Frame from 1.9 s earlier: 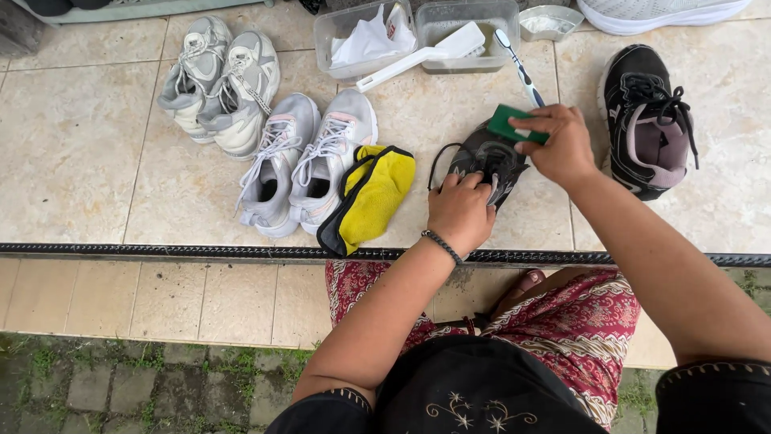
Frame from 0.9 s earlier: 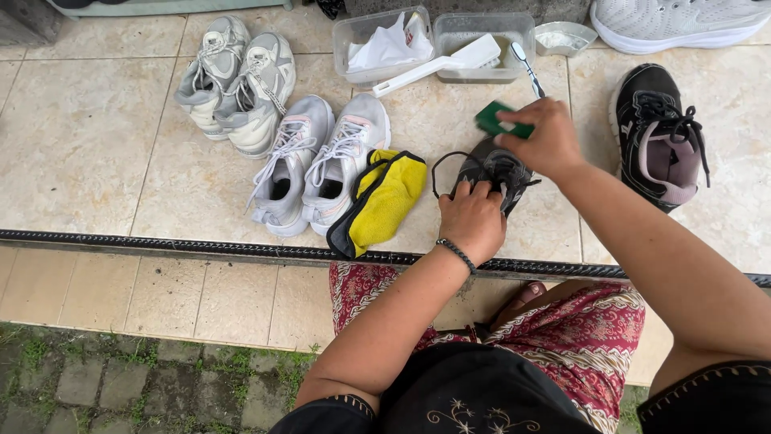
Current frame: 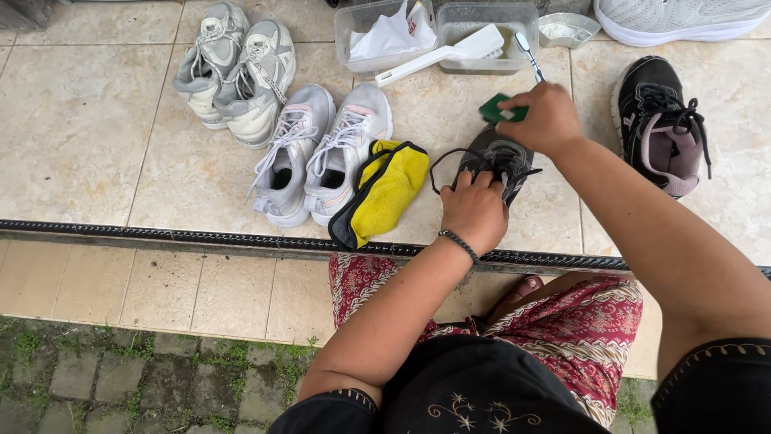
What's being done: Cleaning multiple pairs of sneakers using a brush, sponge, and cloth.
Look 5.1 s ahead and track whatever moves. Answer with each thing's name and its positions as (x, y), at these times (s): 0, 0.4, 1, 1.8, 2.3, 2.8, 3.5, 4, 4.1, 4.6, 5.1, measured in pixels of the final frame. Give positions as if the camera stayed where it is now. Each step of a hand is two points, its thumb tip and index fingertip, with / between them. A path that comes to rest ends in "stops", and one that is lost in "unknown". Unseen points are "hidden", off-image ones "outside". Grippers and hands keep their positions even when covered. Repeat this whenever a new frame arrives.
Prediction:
black sneaker with pink lining: (493, 169) (491, 175) (494, 172) (493, 163) (488, 173) (485, 177) (481, 177) (483, 163) (484, 157) (480, 158) (477, 160)
green scrub brush: (504, 111) (485, 141) (530, 118) (533, 112) (544, 121) (526, 154) (534, 170) (546, 162) (558, 141) (579, 117) (532, 105)
left hand: (499, 204)/(496, 196) (498, 203)/(495, 196) (499, 203)/(493, 188) (496, 202)/(490, 187) (491, 202)/(482, 182) (499, 208)/(472, 158) (464, 205)/(449, 190) (472, 200)/(481, 193) (482, 208)/(487, 193) (465, 182)/(450, 149) (474, 195)/(445, 155)
right hand: (489, 136)/(491, 113) (490, 151)/(488, 126) (528, 147)/(521, 119) (534, 135)/(532, 106) (539, 136)/(552, 103) (519, 176)/(531, 139) (536, 175)/(541, 150) (548, 163)/(557, 146) (558, 147)/(569, 127) (567, 127)/(602, 100) (505, 133)/(543, 100)

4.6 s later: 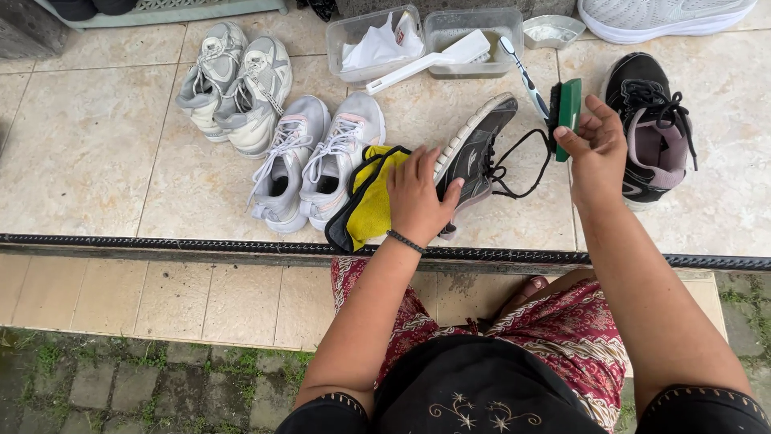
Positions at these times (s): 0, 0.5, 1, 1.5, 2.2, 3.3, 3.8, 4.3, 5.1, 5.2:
black sneaker with pink lining: (470, 162) (468, 163) (470, 168) (464, 179) (466, 162) (455, 158) (463, 161) (465, 163) (462, 168) (468, 166)
green scrub brush: (565, 118) (519, 108) (489, 156) (485, 154) (498, 186) (473, 171) (474, 184) (468, 220) (475, 161) (468, 204)
left hand: (457, 185)/(441, 154) (466, 197)/(438, 160) (467, 198)/(441, 165) (466, 197)/(438, 167) (451, 167)/(441, 150) (440, 165)/(429, 147) (428, 164)/(444, 152) (433, 162)/(444, 148) stops
right hand: (554, 128)/(587, 101) (494, 137)/(529, 103) (478, 175)/(502, 143) (473, 163)/(505, 133) (489, 183)/(495, 168) (468, 177)/(475, 148) (475, 203)/(465, 165) (470, 232)/(452, 199) (473, 189)/(468, 152) (469, 227)/(457, 194)

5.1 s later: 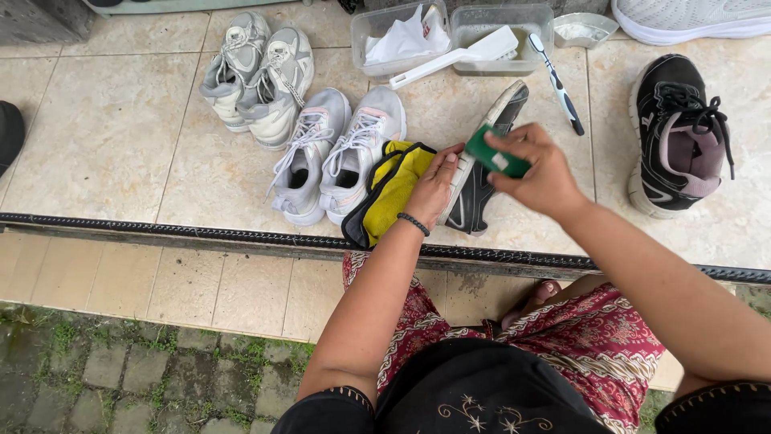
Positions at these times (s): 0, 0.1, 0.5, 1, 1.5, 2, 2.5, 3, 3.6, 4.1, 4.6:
green scrub brush: (498, 154) (488, 198) (488, 195) (478, 248) (488, 255) (530, 199) (497, 188) (517, 162) (530, 152) (542, 156) (541, 156)
left hand: (453, 155)/(464, 143) (456, 156)/(465, 144) (457, 158)/(467, 145) (456, 154)/(466, 143) (454, 152)/(461, 143) (473, 147)/(476, 124) (464, 144)/(475, 121) (465, 144)/(476, 122) (464, 145)/(473, 123) (466, 147)/(472, 125) (479, 158)/(467, 125)
right hand: (494, 183)/(490, 145) (487, 222)/(477, 188) (488, 221)/(480, 185) (481, 259)/(463, 228) (493, 277)/(475, 245) (523, 218)/(537, 178) (487, 199)/(517, 157) (499, 175)/(528, 142) (512, 162)/(544, 134) (532, 153)/(561, 141) (532, 155)/(561, 142)

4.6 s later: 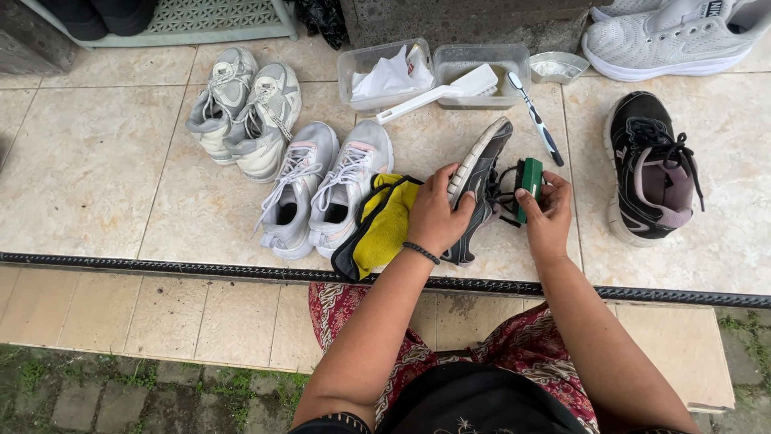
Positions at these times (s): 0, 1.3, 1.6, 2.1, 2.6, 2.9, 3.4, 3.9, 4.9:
green scrub brush: (528, 189) (527, 189) (534, 188) (490, 177) (526, 137) (524, 132) (530, 126) (493, 159) (555, 202)
left hand: (469, 195)/(457, 163) (482, 230)/(473, 160) (479, 223)/(463, 152) (481, 232)/(456, 160) (477, 226)/(450, 158) (477, 228)/(451, 160) (478, 230)/(452, 161) (479, 234)/(452, 160) (453, 196)/(449, 185)
right hand: (519, 189)/(546, 176) (520, 189)/(543, 176) (531, 187)/(548, 168) (488, 201)/(495, 158) (501, 156)/(534, 125) (504, 153)/(537, 125) (508, 143)/(544, 118) (486, 167)/(509, 141) (534, 208)/(569, 191)

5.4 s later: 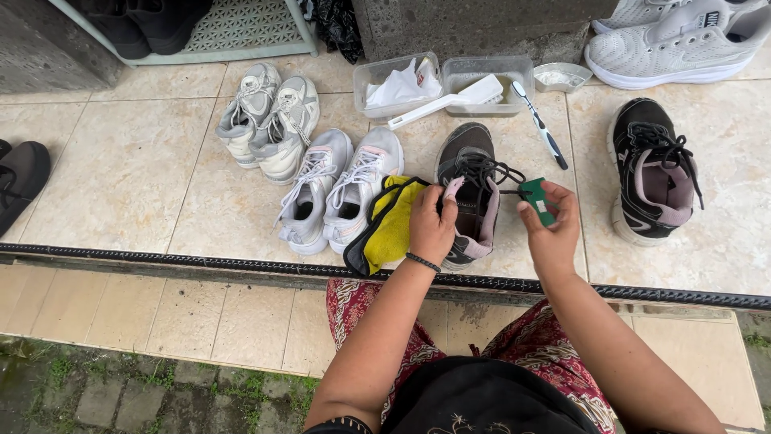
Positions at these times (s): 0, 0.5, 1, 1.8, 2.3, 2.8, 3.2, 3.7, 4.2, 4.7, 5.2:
green scrub brush: (537, 201) (546, 207) (546, 207) (546, 207) (515, 199) (477, 208) (490, 205) (482, 199) (488, 207) (488, 197) (487, 204)
left hand: (448, 195)/(444, 191) (439, 199)/(433, 191) (453, 203)/(462, 191) (461, 212)/(453, 183) (462, 213)/(457, 183) (457, 219)/(437, 186) (468, 211)/(454, 205) (471, 221)/(458, 210) (461, 214)/(451, 202) (468, 217)/(457, 204) (469, 214)/(457, 202)
right hand: (515, 205)/(542, 187) (492, 217)/(510, 179) (491, 218)/(512, 189) (496, 214)/(519, 190) (511, 208)/(517, 180) (484, 206)/(479, 196) (495, 221)/(498, 200) (480, 209)/(479, 185) (500, 224)/(488, 204) (489, 210)/(486, 191) (493, 215)/(490, 198)

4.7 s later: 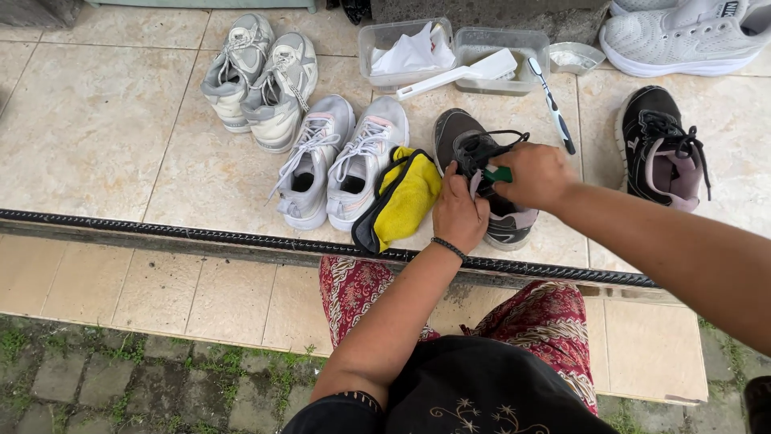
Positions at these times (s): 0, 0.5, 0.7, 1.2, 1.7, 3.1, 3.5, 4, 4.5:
green scrub brush: (498, 175) (496, 182) (511, 187) (501, 168) (492, 186) (555, 194) (550, 202) (546, 161) (542, 176)
left hand: (475, 195)/(464, 180) (476, 192)/(464, 178) (475, 193)/(462, 176) (476, 193)/(463, 177) (475, 192)/(464, 180) (486, 199)/(465, 178) (460, 158)/(460, 152) (483, 194)/(478, 159) (479, 191)/(478, 163)
right hand: (497, 188)/(494, 169) (501, 194)/(497, 176) (525, 196)/(515, 177) (510, 192)/(507, 176) (497, 201)/(493, 183) (571, 208)/(559, 183) (557, 196)/(550, 185) (543, 184)/(539, 150) (543, 205)/(533, 175)

